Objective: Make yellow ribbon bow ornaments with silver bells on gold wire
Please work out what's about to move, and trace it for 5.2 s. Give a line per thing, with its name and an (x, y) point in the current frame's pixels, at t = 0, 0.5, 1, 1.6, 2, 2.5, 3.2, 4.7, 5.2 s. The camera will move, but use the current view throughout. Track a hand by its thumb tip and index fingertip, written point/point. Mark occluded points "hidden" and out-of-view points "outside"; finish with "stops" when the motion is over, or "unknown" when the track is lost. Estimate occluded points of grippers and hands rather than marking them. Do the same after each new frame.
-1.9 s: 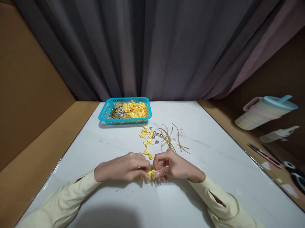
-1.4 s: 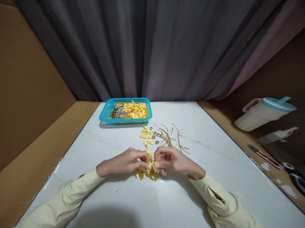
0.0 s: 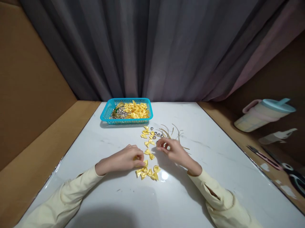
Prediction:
yellow ribbon bow: (149, 143) (146, 143) (152, 163) (154, 166) (153, 169) (155, 177) (154, 173) (135, 156) (135, 156)
yellow ribbon bow: (144, 136) (144, 136) (144, 136) (144, 136) (144, 136) (144, 136) (144, 136) (144, 136) (147, 144)
left hand: (146, 164)/(142, 166) (144, 149)/(144, 145) (149, 161)/(153, 165) (153, 165)/(150, 168) (153, 168)/(149, 173) (153, 176)/(148, 183) (154, 170)/(149, 178) (141, 148)/(143, 147) (133, 138)/(131, 143)
right hand: (157, 148)/(157, 148) (155, 144)/(151, 145) (158, 162)/(158, 164) (160, 164)/(160, 167) (158, 168)/(158, 172) (157, 176)/(163, 175) (157, 174)/(162, 173) (158, 141)/(157, 143) (143, 137)/(140, 139)

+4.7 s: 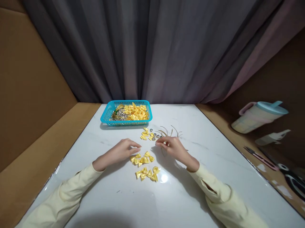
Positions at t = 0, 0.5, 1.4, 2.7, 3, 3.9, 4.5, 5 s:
yellow ribbon bow: (144, 137) (147, 145) (153, 163) (152, 159) (152, 165) (158, 169) (156, 163) (155, 165)
left hand: (141, 149)/(142, 149) (133, 140)/(131, 145) (150, 160)/(148, 165) (147, 166)/(147, 171) (149, 165)/(147, 169) (157, 164)/(152, 168) (153, 159)/(149, 163) (152, 161)/(148, 164)
right hand: (157, 143)/(156, 145) (142, 139)/(139, 141) (156, 164)/(157, 165) (152, 159)/(157, 161) (152, 167)/(158, 167) (160, 168)/(165, 165) (157, 165)/(161, 161) (156, 165)/(161, 163)

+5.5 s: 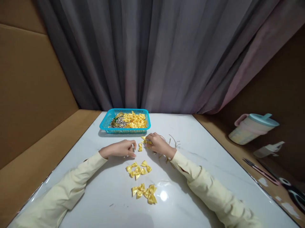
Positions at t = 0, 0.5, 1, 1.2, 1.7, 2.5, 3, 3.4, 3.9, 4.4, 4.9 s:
yellow ribbon bow: (148, 142) (143, 148) (147, 152) (148, 153) (151, 157) (150, 162) (148, 158) (148, 157) (139, 150) stops
yellow ribbon bow: (143, 139) (143, 139) (143, 139) (143, 139) (143, 139) (143, 139) (143, 139) (143, 139) (149, 149) (148, 148) (148, 155)
left hand: (136, 156)/(135, 151) (140, 143)/(141, 142) (145, 149)/(146, 148) (146, 151)/(148, 153) (147, 155)/(146, 158) (144, 159)/(141, 166) (147, 154)/(143, 160) (145, 154)/(141, 159) (138, 148)/(133, 146) (146, 148)/(147, 146) (147, 154)/(146, 152)
right hand: (144, 143)/(144, 139) (147, 148)/(145, 147) (150, 152)/(150, 151) (151, 153)/(152, 154) (155, 154)/(155, 157) (151, 161)/(157, 161) (151, 157)/(156, 157) (150, 156)/(155, 157) (152, 153)/(148, 154) (150, 143)/(148, 146) (153, 151)/(152, 152)

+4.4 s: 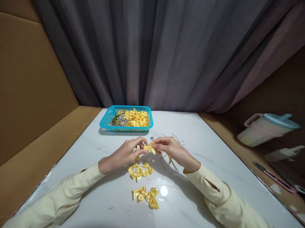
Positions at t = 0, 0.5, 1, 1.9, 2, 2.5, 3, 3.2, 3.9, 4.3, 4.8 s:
yellow ribbon bow: (150, 148) (150, 156) (151, 163) (151, 167) (152, 169) (153, 163) (150, 166) (148, 163) (151, 167) (143, 162) hidden
bunch of yellow ribbon bows: (146, 196) (146, 196) (146, 196) (146, 196) (146, 196) (146, 196) (146, 196) (146, 196) (146, 196) (138, 182) (131, 168)
small clear plastic piece: (174, 177) (174, 177) (174, 177) (174, 177) (174, 177) hidden hidden hidden hidden hidden (180, 172)
left hand: (148, 150)/(149, 147) (148, 157)/(148, 155) (149, 161)/(149, 161) (150, 165)/(147, 169) (150, 168)/(146, 173) (151, 161)/(147, 165) (148, 159)/(142, 167) (148, 154)/(143, 161) (152, 165)/(147, 174) (155, 215)/(163, 210) (144, 189)/(156, 182)
right hand: (152, 144)/(150, 147) (156, 154)/(154, 155) (160, 159)/(157, 164) (155, 165)/(159, 168) (153, 168)/(160, 169) (153, 165)/(158, 164) (151, 166)/(159, 164) (151, 164)/(158, 163) (154, 165)/(155, 154) (156, 159)/(154, 152) (181, 174)/(185, 175)

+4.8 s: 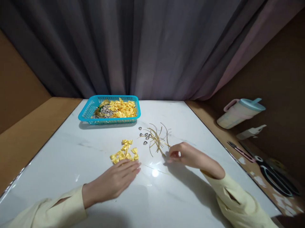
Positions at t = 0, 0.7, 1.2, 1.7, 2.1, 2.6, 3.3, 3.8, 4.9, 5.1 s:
yellow ribbon bow: (135, 153) (135, 153) (135, 153) (135, 153) (135, 153) (135, 153) (139, 148) (140, 159) (142, 157) (142, 160)
bunch of yellow ribbon bows: (117, 161) (126, 160) hidden hidden hidden (117, 149) stops
small clear plastic piece: (168, 158) (149, 163) (136, 167) (136, 164) (138, 170) (142, 180) (144, 172) (146, 166) (147, 160) (147, 162)
left hand: (132, 180)/(144, 171) (131, 166)/(132, 159) (133, 171)/(134, 162) (137, 172)/(139, 172) (135, 172)/(134, 180) (139, 177)/(136, 181) (137, 140)/(140, 148) (141, 149)/(136, 159) (146, 158)/(143, 160) (144, 160)/(143, 165)
right hand: (169, 160)/(172, 161) (152, 162)/(149, 161) (136, 163)/(140, 164) (130, 163)/(137, 164) (137, 163)/(140, 165) (145, 183)/(146, 183) (163, 154)/(165, 157) (153, 168)/(145, 173) (148, 159)/(145, 160) (147, 160)/(146, 165)

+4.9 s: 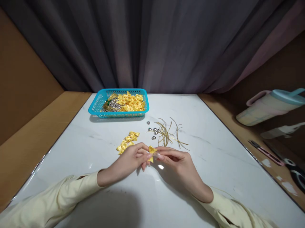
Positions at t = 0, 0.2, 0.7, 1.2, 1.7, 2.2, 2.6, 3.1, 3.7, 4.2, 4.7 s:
left hand: (155, 154)/(151, 156) (152, 156)/(152, 161) (154, 154)/(156, 158) (154, 155)/(151, 162) (152, 151)/(149, 158) (153, 151)/(151, 158) (152, 151)/(149, 159) (152, 153)/(149, 161) (153, 152)/(153, 160) (152, 151)/(154, 158) (155, 156)/(155, 164)
right hand: (157, 155)/(154, 156) (156, 156)/(155, 161) (158, 155)/(158, 161) (161, 153)/(159, 160) (161, 156)/(159, 161) (162, 157)/(157, 161) (162, 158)/(157, 163) (161, 158)/(156, 165) (158, 156)/(155, 164) (157, 154)/(156, 165) (159, 152)/(159, 160)

